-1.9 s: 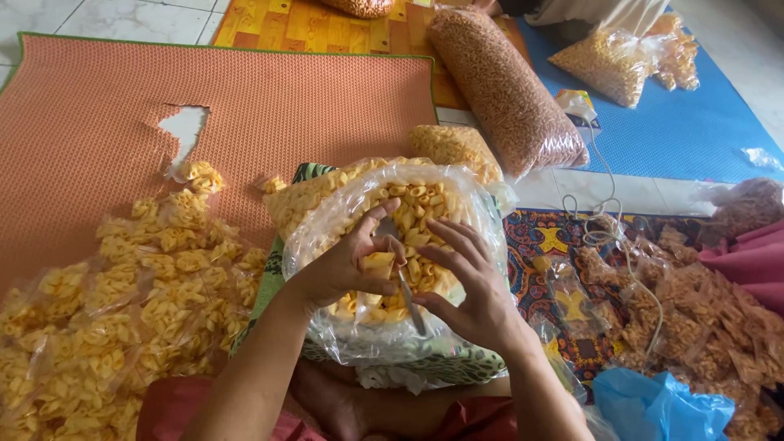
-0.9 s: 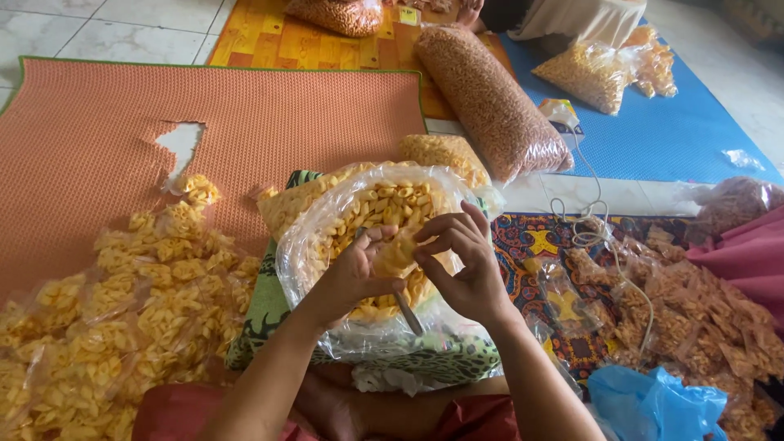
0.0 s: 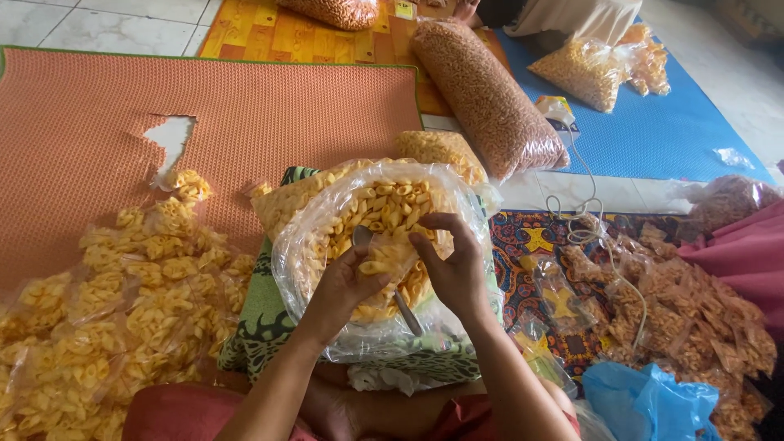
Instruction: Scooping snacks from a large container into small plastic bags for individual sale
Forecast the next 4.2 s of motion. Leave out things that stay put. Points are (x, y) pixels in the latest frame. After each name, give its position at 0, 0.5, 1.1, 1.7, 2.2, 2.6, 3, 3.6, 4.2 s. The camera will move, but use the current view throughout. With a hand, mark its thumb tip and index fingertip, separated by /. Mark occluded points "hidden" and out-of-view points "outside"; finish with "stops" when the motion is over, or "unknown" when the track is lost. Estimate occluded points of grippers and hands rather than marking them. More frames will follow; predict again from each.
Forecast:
small clear snack bag: (388, 256) (380, 269) (380, 273) (396, 304) (399, 323) (395, 332) (401, 337) (406, 347) (391, 374)
left hand: (389, 281)/(383, 253) (388, 287)/(381, 256) (384, 285)/(383, 267) (394, 309)/(400, 287) (402, 331)/(400, 302) (383, 320)/(388, 315) (386, 330)/(389, 322) (397, 341)/(395, 341) (395, 383)/(380, 386)
right hand: (407, 238)/(420, 225) (388, 281)/(394, 253) (403, 254)/(410, 244) (414, 296)/(410, 292) (417, 324)/(409, 309) (417, 330)/(416, 328) (427, 333)/(428, 335) (419, 341)/(424, 343) (409, 376)/(415, 375)

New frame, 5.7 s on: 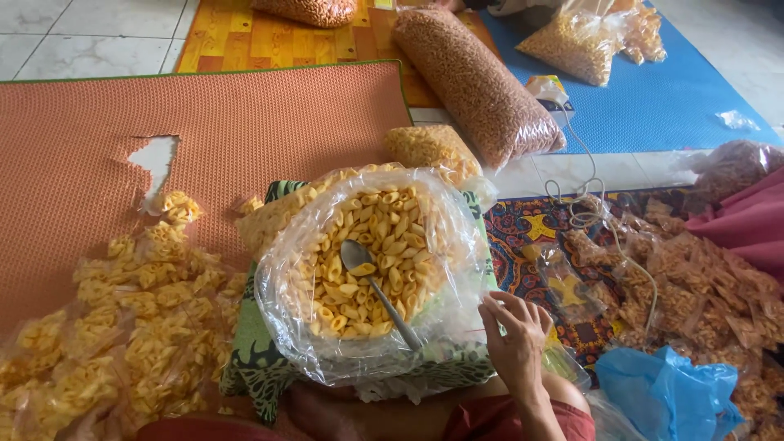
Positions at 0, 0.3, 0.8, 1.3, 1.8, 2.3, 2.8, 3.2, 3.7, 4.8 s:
small clear snack bag: (472, 326) (495, 290) (447, 349) (396, 376) (372, 396) (370, 388) (369, 400) (368, 394) (375, 380) (384, 364)
left hand: (130, 406)/(129, 379) (170, 377)/(165, 369) (421, 374)/(432, 345) (394, 369)/(386, 373) (386, 389)/(367, 390) (367, 386)/(354, 390) (383, 392)/(367, 383) (378, 387)/(369, 377) (359, 373)/(368, 361) (373, 369)/(365, 358)
right hand: (482, 309)/(482, 299) (537, 293)/(525, 288) (496, 350)/(486, 346) (416, 374)/(409, 339) (391, 390)/(378, 366) (393, 390)/(386, 378) (393, 397)/(383, 389) (396, 389)/(388, 380) (407, 372)/(401, 367) (407, 370)/(423, 371)

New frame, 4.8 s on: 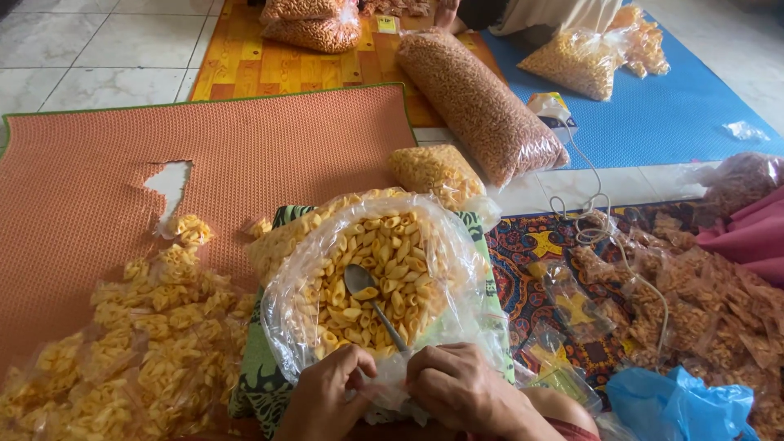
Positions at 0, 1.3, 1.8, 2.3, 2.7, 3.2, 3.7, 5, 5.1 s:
metal spoon: (379, 311) (379, 311) (379, 311) (379, 311) (379, 311) (379, 311) (377, 308) (365, 295) (384, 302)
small clear snack bag: (387, 385) (362, 378) (330, 368) (329, 368) (328, 372) (315, 364) (314, 350) (311, 333) (299, 337)
left hand: (378, 390)/(369, 377) (395, 396)/(388, 354) (363, 364)/(317, 307) (356, 360)/(317, 309) (346, 364)/(315, 317) (355, 364)/(331, 322) (353, 350)/(329, 303) (351, 345)/(326, 291) (343, 344)/(316, 288)
right hand: (409, 391)/(424, 392) (395, 405)/(382, 376) (362, 407)/(375, 405) (360, 412)/(382, 401) (362, 420)/(364, 420) (425, 393)/(425, 357) (419, 408)/(407, 363) (393, 308)/(393, 299) (421, 317)/(420, 311)

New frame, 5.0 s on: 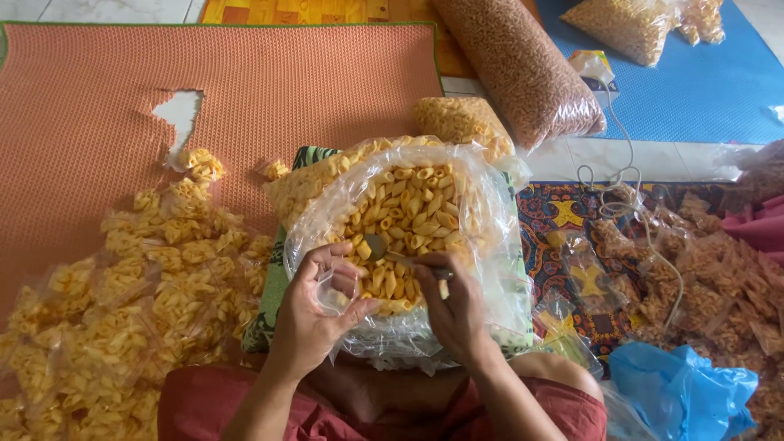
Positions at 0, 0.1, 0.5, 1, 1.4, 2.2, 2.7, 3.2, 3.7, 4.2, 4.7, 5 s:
metal spoon: (404, 260) (429, 269) (415, 301) (467, 262) (493, 267) (481, 301) (403, 297) (472, 272) (449, 268) (441, 271) (418, 308) (412, 295)
small clear snack bag: (334, 294) (322, 297) (328, 305) (370, 275) (392, 259) (354, 249) (332, 263) (373, 267) (397, 267) (383, 257) (345, 250) (344, 259)
left hand: (375, 309)/(351, 252) (367, 308)/(341, 248) (370, 316)/(346, 259) (397, 286)/(375, 225) (417, 271)/(395, 202) (386, 252)/(347, 186) (373, 268)/(319, 202) (398, 276)/(366, 212) (416, 278)/(391, 205) (416, 269)/(383, 198) (381, 257)/(341, 191) (378, 268)/(340, 201)
right hand: (420, 276)/(420, 267) (450, 287)/(448, 281) (432, 304)/(429, 299) (519, 276)/(506, 267) (548, 261)/(532, 257) (508, 311)/(506, 301) (423, 307)/(422, 297) (523, 289)/(515, 279) (453, 241)/(454, 245) (448, 257)/(452, 258) (435, 309)/(433, 305) (438, 300)/(433, 293)

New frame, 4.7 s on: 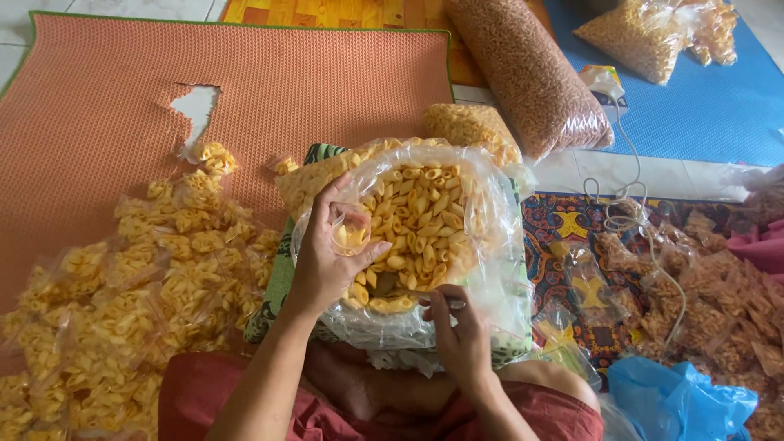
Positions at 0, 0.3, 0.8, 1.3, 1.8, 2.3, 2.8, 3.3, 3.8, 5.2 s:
metal spoon: (416, 294) (410, 281) (482, 247) (469, 245) (454, 276) (471, 251) (458, 323) stops
small clear snack bag: (349, 235) (347, 245) (379, 246) (393, 243) (385, 245) (377, 244) (359, 249) (385, 274) (403, 266) (411, 280)
left hand: (383, 245)/(348, 177) (380, 255)/(346, 188) (398, 259)/(377, 192) (417, 259)/(392, 189) (416, 263)/(393, 189) (410, 260)/(380, 188) (393, 251)/(375, 211) (375, 260)/(391, 242) (410, 290)/(408, 245) (425, 272)/(418, 253)
right hand: (434, 299)/(433, 296) (438, 291)/(433, 284) (530, 260)/(520, 253) (474, 240)/(472, 243) (468, 301)/(468, 299) (489, 297)/(483, 287) (478, 288)/(520, 235) (390, 301)/(393, 257) (433, 265)/(432, 251) (435, 265)/(434, 259)

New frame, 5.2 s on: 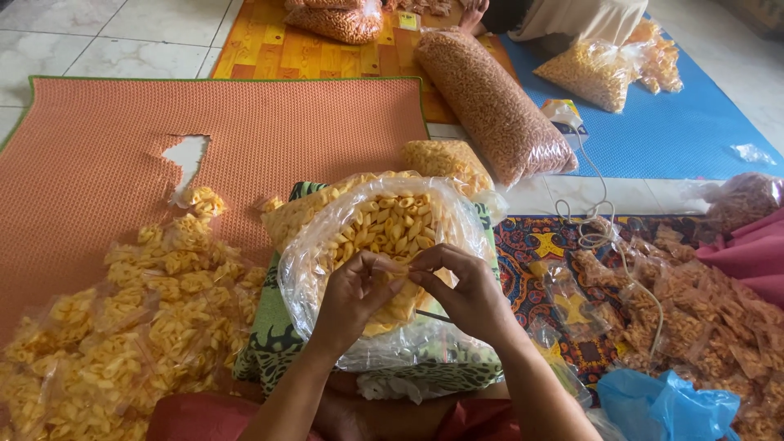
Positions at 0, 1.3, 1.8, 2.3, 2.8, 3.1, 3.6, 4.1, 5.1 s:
small clear snack bag: (392, 294) (395, 302) (391, 299) (406, 263) (389, 312) (387, 319) (392, 327) (398, 335) (408, 370)
left hand: (404, 286)/(398, 269) (397, 291)/(393, 280) (389, 289)/(386, 291) (390, 294)/(384, 286) (362, 301)/(379, 294) (365, 304)/(379, 297) (375, 314)/(384, 307) (400, 336)/(398, 327) (409, 350)/(405, 344)
right hand: (412, 278)/(411, 272) (408, 283)/(408, 284) (407, 283)/(412, 287) (416, 285)/(424, 287) (411, 310)/(425, 272) (415, 314)/(419, 316) (412, 320)/(413, 323) (416, 330)/(415, 324) (418, 347)/(422, 345)

